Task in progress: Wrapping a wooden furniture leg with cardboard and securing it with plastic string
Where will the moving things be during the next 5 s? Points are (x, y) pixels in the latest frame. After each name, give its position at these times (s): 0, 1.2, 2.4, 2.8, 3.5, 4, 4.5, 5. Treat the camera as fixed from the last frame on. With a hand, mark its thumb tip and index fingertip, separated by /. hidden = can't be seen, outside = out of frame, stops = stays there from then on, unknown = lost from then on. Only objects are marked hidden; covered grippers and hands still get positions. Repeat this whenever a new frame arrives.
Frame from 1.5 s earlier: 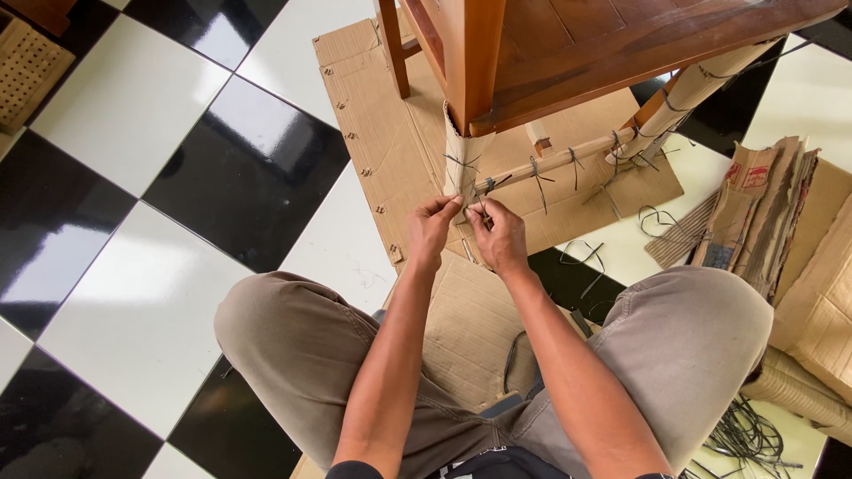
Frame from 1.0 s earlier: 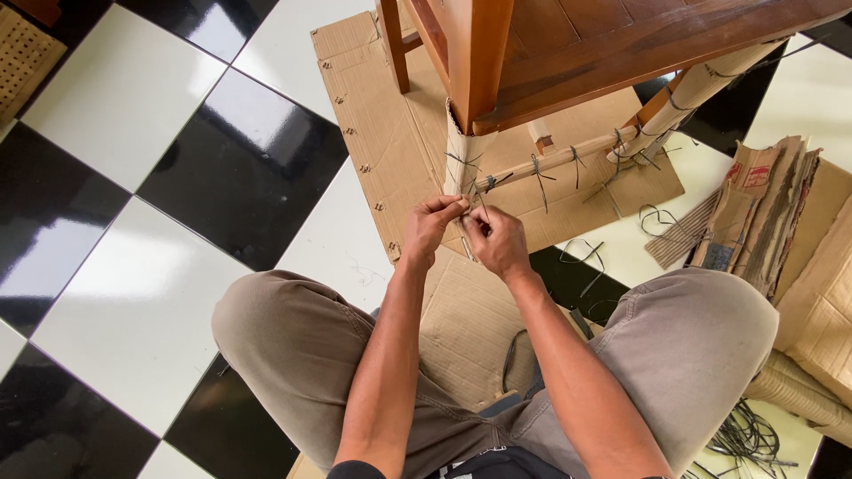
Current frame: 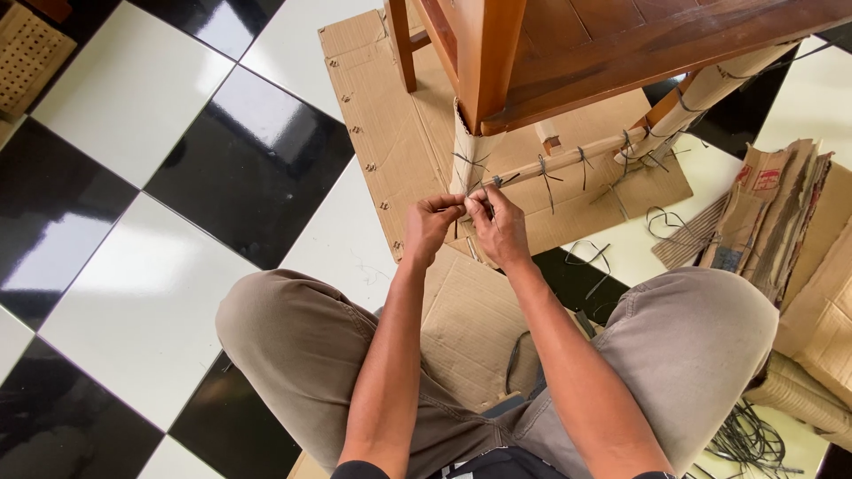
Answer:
black plastic string piece: (466, 200) (469, 197) (467, 186) (470, 180) (472, 195) (473, 197) (474, 199) (463, 190)
left hand: (462, 211)/(463, 197) (444, 183)/(467, 192) (449, 179)/(449, 178) (452, 171)/(454, 172) (459, 196)/(458, 198) (472, 209)/(471, 206) (472, 220)/(475, 219) (453, 192)/(460, 178)
right hand: (469, 200)/(469, 204) (474, 198)/(478, 197) (484, 204)/(480, 202) (482, 209)/(477, 205) (475, 219)/(474, 214) (477, 200)/(481, 201) (470, 192)/(465, 189) (469, 191)/(467, 191)

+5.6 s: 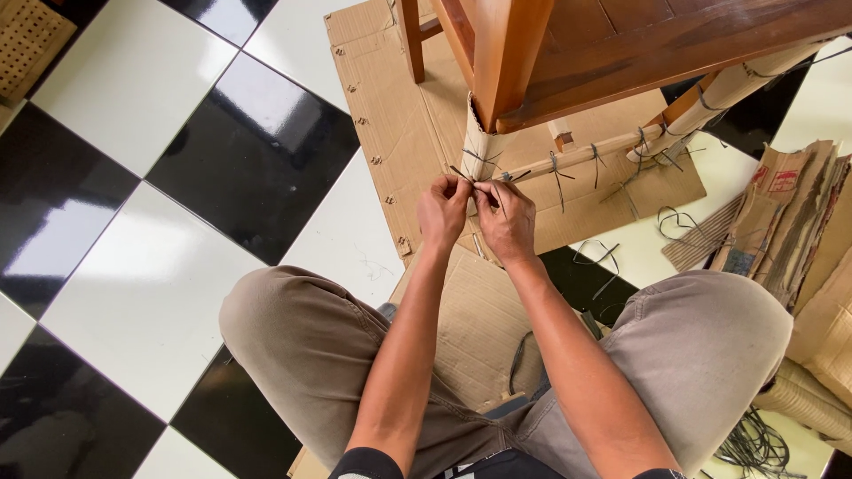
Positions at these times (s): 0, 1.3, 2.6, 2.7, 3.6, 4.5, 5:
black plastic string piece: (600, 257) (600, 257) (600, 257) (600, 257) (600, 257) (519, 248) (518, 259)
left hand: (467, 184)/(468, 191) (466, 190)/(470, 186) (457, 180)/(460, 176) (456, 180)/(459, 177) (501, 291)/(503, 287) (501, 263)/(502, 269) (512, 277)/(509, 281)
right hand: (476, 189)/(474, 187) (474, 192)/(472, 189) (480, 216)/(480, 218) (476, 218)/(478, 221) (561, 279)/(577, 275) (500, 284)/(491, 282) (529, 256)/(519, 258)

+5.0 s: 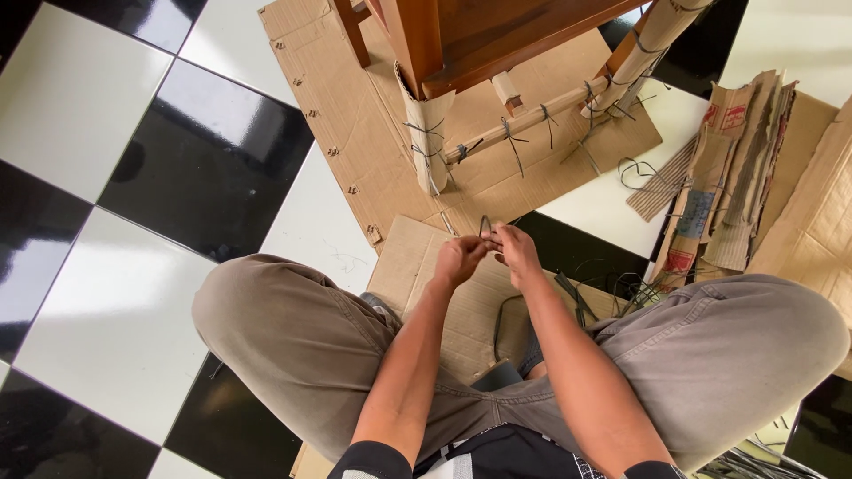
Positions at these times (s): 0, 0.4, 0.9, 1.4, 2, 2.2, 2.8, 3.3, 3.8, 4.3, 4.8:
black plastic string piece: (486, 229) (487, 238) (482, 133) (453, 153) (433, 158) (435, 170) (435, 185) (438, 190) (445, 186) (443, 181) (438, 181)
left hand: (486, 248)/(485, 253) (479, 254)/(480, 256) (406, 159)/(405, 151) (420, 116)/(429, 101) (414, 166)/(415, 166) (416, 173)/(417, 172) (433, 184)/(433, 185) (439, 188)/(436, 189) (442, 191)/(439, 192) (448, 199)/(447, 196) (435, 193)/(433, 189)
right hand: (500, 226)/(492, 229) (497, 205)/(491, 204) (511, 123)/(509, 124) (453, 125)/(456, 122) (446, 155)/(450, 152) (452, 167)/(453, 164) (443, 198)/(441, 196) (437, 213)/(437, 214) (457, 197)/(454, 189) (443, 184)/(441, 181) (447, 195)/(446, 194)

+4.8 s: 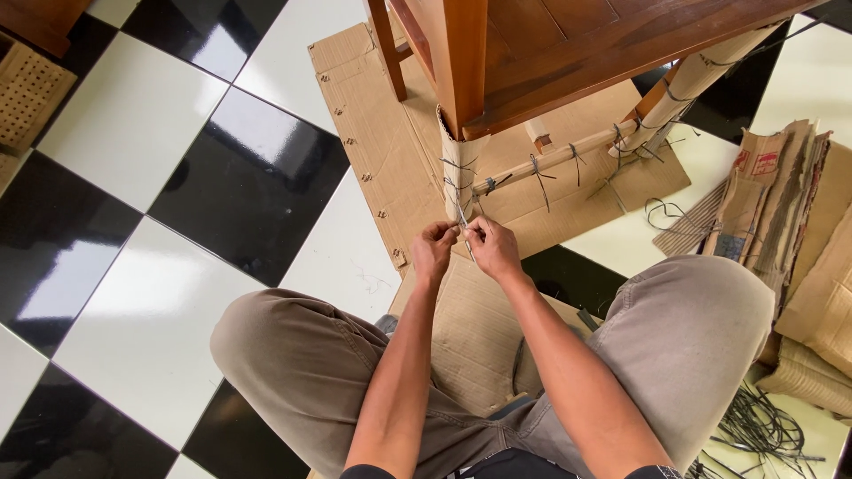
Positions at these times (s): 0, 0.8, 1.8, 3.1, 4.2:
left hand: (457, 230)/(455, 225) (457, 224)/(459, 226) (448, 209)/(450, 219) (448, 216)/(445, 213) (445, 210)/(443, 213)
right hand: (469, 235)/(468, 233) (459, 240)/(465, 226) (467, 223)/(463, 223) (469, 214)/(472, 213) (472, 233)/(464, 226)

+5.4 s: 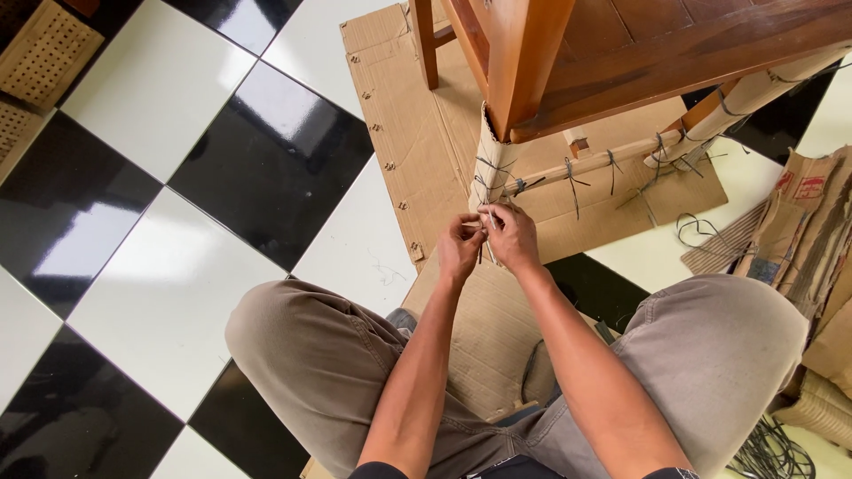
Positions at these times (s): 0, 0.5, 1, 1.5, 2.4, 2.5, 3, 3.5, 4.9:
left hand: (485, 235)/(480, 221) (478, 217)/(477, 214) (479, 206)/(477, 214) (479, 209)/(480, 213) (479, 221)/(477, 216) (477, 222)/(476, 217) (471, 214)/(472, 210) (470, 203)/(470, 201) (493, 290)/(493, 290)
right hand: (481, 216)/(479, 211) (488, 217)/(483, 211) (486, 214)/(484, 211) (487, 214)/(485, 211) (489, 223)/(483, 215) (488, 224)/(483, 217) (492, 230)/(491, 225) (495, 235)/(492, 232) (506, 305)/(507, 308)

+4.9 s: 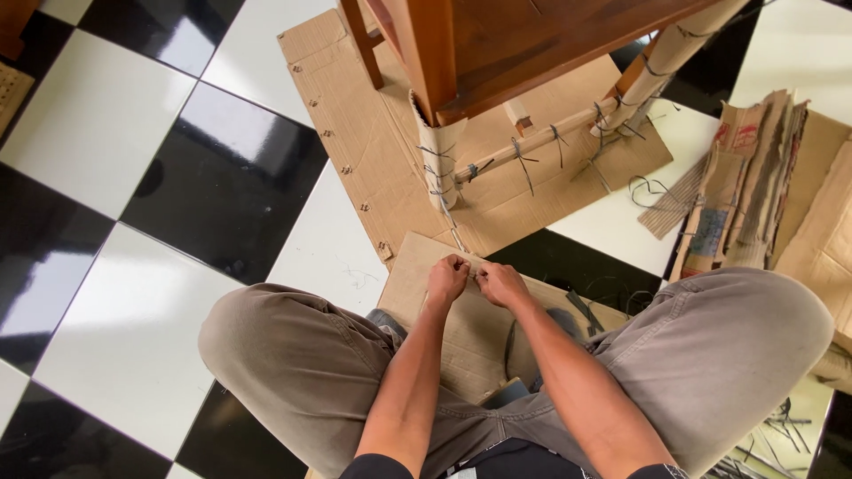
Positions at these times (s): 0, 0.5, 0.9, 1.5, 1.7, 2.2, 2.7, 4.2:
black plastic string piece: hidden hidden hidden (607, 280) (607, 280) (620, 281) (558, 249) (503, 261)
left hand: (466, 267)/(467, 268) (497, 271)/(499, 273) (524, 281)/(524, 282) (532, 277)/(532, 278) (533, 277)/(534, 278) (534, 277)/(535, 278) (554, 248)/(552, 251) (417, 189)/(418, 194)
right hand: (479, 278)/(481, 282) (514, 294)/(513, 294) (543, 298)/(540, 297) (578, 298)/(582, 292) (578, 298)/(579, 289) (624, 291)/(631, 284) (556, 269)/(550, 256) (520, 221)/(521, 230)

